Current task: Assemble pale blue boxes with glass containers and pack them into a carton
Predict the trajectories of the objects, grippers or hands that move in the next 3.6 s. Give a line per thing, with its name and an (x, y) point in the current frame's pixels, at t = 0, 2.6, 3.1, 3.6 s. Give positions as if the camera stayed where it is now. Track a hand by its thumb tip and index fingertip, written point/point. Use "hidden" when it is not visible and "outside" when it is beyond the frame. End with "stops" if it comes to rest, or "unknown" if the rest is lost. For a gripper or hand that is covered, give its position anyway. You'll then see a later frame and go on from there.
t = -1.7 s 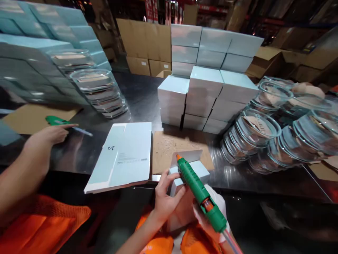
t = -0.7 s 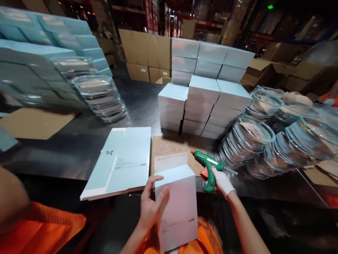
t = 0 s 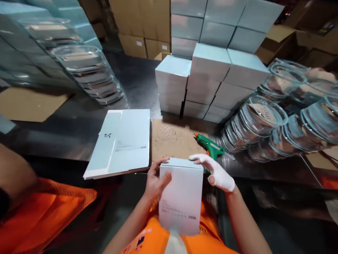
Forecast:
pale blue box: (181, 195) (192, 151) (188, 162) (184, 168)
clear glass container with lid: (263, 116) outside (189, 156) (184, 165)
left hand: (168, 170)/(164, 161) (183, 166)/(176, 147) (180, 175)/(171, 157) (175, 182)/(153, 157)
right hand: (207, 180)/(192, 166) (301, 113)/(321, 76) (242, 164)/(230, 152) (217, 193)/(199, 167)

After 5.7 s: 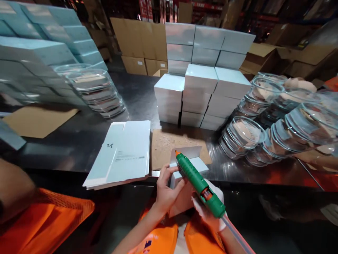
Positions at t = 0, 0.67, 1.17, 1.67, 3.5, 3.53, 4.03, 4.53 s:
green hot glue gun: (199, 183) (220, 173) (209, 157) (209, 154) stops
pale blue box: (184, 187) (182, 184) (178, 189) (182, 189) (172, 169) (173, 167) (171, 76) (170, 74)
left hand: (183, 176)/(181, 171) (175, 176)/(171, 171) (168, 177)/(165, 171) (173, 179)/(170, 173) (137, 150)/(146, 146) (131, 150)/(143, 143) (127, 166)/(123, 155) (115, 142)/(102, 143)
right hand: (191, 195)/(195, 194) (211, 182)/(210, 180) (209, 158)/(211, 162) unknown

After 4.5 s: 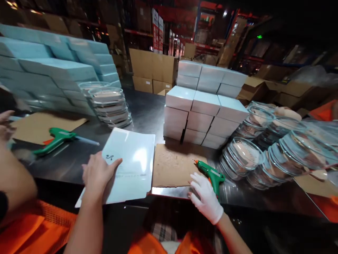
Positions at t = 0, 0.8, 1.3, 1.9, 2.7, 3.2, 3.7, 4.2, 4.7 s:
green hot glue gun: (212, 174) (212, 174) (212, 174) (212, 174) (226, 168) (196, 200) (217, 188) (209, 174) (214, 176)
pale blue box: (126, 165) (164, 228) (175, 196) (189, 204) (180, 206) (182, 211) (184, 206) (179, 208) (181, 218)
left hand: (122, 154)/(108, 153) (159, 228)/(165, 201) (161, 206)/(158, 191) (180, 221)/(175, 203) (174, 191)/(171, 184) (182, 193)/(181, 184) (178, 194)/(175, 185) (170, 194)/(166, 185) (169, 194)/(162, 181)
right hand: (192, 190)/(189, 182) (192, 220)/(174, 222) (208, 210)/(212, 184) (206, 191)/(211, 178) (217, 179)/(219, 183) (191, 208)/(194, 212) (208, 199)/(208, 199) (212, 173)/(213, 180) (209, 208)/(193, 186)

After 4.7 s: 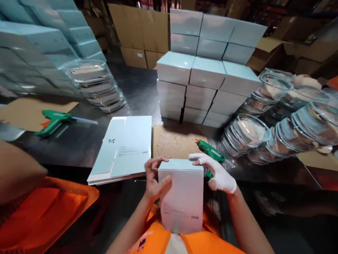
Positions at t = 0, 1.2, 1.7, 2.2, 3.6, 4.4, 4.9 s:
green hot glue gun: (211, 152) (211, 152) (211, 152) (211, 152) (211, 152) (219, 150) (199, 183)
pale blue box: (181, 195) (191, 158) (243, 144) (204, 161) (177, 166) (175, 174) (183, 179)
clear glass container with lid: (250, 131) (250, 131) (252, 126) (255, 116) hidden hidden hidden
left hand: (168, 175)/(160, 163) (177, 158)/(177, 153) (224, 130)/(233, 139) (207, 185)/(187, 149) (164, 180)/(160, 164) (167, 171)/(164, 163) (180, 172)/(178, 165)
right hand: (208, 188)/(192, 167) (250, 107)/(253, 114) unknown

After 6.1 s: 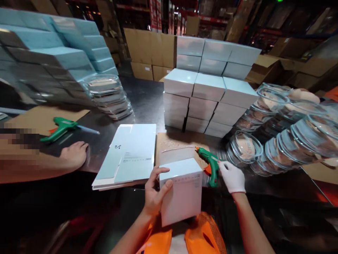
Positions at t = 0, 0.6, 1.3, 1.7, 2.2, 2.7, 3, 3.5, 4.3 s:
pale blue box: (181, 190) (182, 195) (183, 182) (196, 185) (257, 81) (245, 78) stops
pale blue box: (129, 154) (129, 154) (129, 154) (129, 154) (129, 154) (135, 152) (135, 151) (125, 147) (170, 193)
left hand: (170, 180)/(168, 173) (167, 176)/(165, 169) (164, 160)/(164, 161) (176, 162)/(176, 160) (155, 157)/(144, 142) (127, 146)/(117, 148) (125, 146)/(118, 147) (112, 143)/(94, 138) (159, 196)/(160, 183)
right hand: (214, 160)/(215, 166) (199, 185)/(189, 171) (195, 213)/(204, 199) (208, 200)/(205, 201) (252, 107)/(273, 86) (249, 86)/(256, 82) (249, 82)/(260, 71) (200, 177)/(197, 170) (194, 181)/(191, 172)

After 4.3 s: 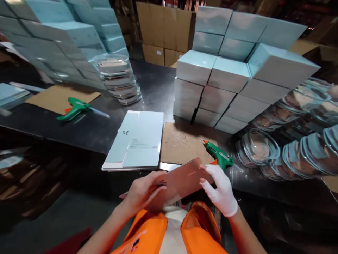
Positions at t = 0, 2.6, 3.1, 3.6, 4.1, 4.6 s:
green hot glue gun: (219, 156) (248, 176) (208, 189) (238, 182) (222, 158) (225, 157)
pale blue box: (174, 185) (189, 183) (192, 187) (191, 188) (190, 191) (187, 199)
left hand: (164, 186)/(166, 174) (185, 173)/(182, 164) (191, 179)/(189, 169) (184, 178)/(181, 168) (183, 181)/(178, 169) (179, 182)/(175, 169)
right hand: (201, 178)/(199, 168) (226, 184)/(224, 195) (202, 191)/(204, 194) (224, 184)/(222, 180) (226, 162)/(225, 160) (208, 198)/(200, 176)

